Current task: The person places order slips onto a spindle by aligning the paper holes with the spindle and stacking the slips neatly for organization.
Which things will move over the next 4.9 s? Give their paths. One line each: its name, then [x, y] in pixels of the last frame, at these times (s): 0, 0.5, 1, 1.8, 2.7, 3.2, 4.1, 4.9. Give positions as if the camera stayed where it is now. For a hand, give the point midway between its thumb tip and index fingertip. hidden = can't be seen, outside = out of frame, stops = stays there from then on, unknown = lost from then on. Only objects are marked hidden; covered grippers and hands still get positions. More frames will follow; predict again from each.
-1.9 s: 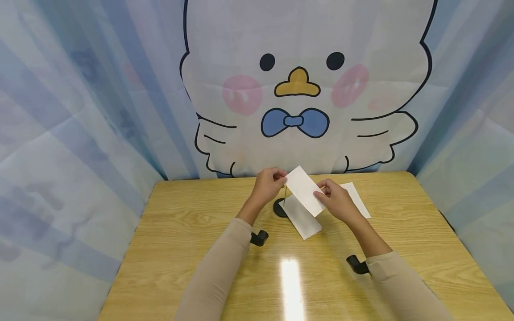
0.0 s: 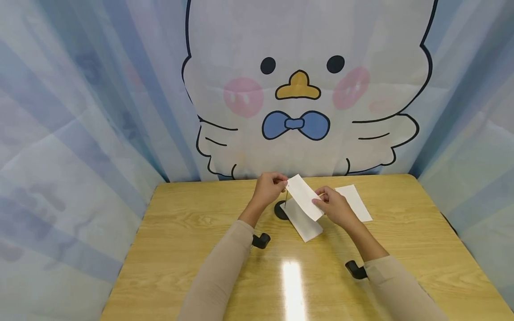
white paper order slip: [305, 197] [304, 202] [303, 209] [302, 216] stops
left hand: [289, 181] [288, 187] [288, 191] [287, 200] [287, 202] [286, 200] [286, 206] [285, 207]
right hand: [315, 196] [314, 201] [312, 209] [313, 217] [312, 219] [319, 215] [355, 202] [361, 208]

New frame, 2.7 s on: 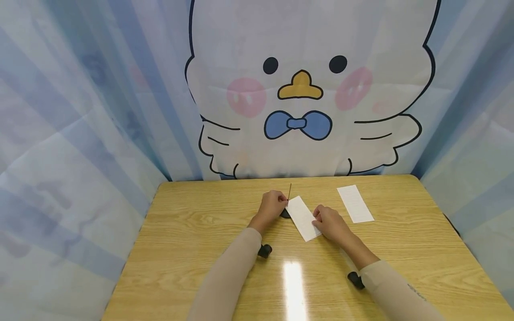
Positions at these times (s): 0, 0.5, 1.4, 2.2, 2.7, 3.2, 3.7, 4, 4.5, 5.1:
right hand: [314, 219] [321, 215] [357, 202] [363, 208] [364, 210] [364, 210] [364, 210] [365, 211] [366, 209] [369, 207]

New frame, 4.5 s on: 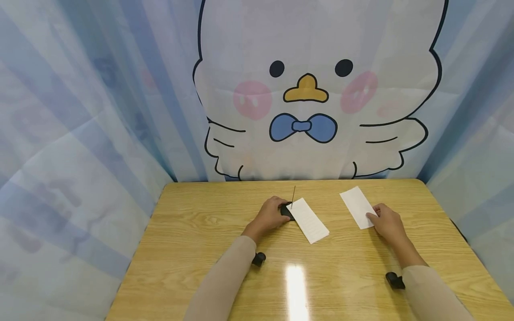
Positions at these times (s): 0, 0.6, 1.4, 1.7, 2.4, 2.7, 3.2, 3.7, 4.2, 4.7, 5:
white paper order slip: [359, 208] [361, 208] [358, 205] [357, 201] [349, 187] [342, 182] [330, 180] [322, 183] [318, 187] [316, 191] [315, 193]
right hand: [371, 213] [374, 210] [371, 206] [369, 204] [362, 190] [355, 184] [345, 182] [335, 186] [331, 191] [328, 194] [327, 196]

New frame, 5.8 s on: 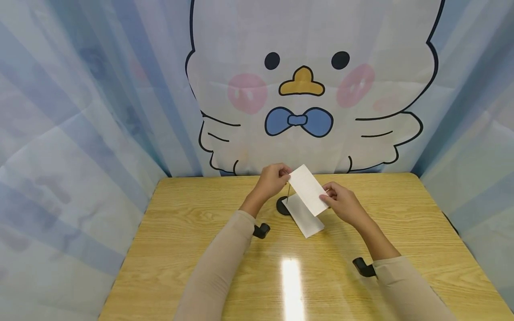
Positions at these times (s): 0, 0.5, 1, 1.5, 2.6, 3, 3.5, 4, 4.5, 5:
white paper order slip: [309, 190] [309, 190] [308, 191] [308, 192] [306, 199] [306, 201] [305, 207] [304, 211] [304, 213] [304, 215]
left hand: [292, 175] [292, 176] [292, 176] [292, 177] [291, 182] [291, 184] [290, 190] [289, 195] stops
right hand: [321, 193] [321, 194] [321, 195] [320, 196] [318, 204] [320, 206] [319, 211] [318, 215] stops

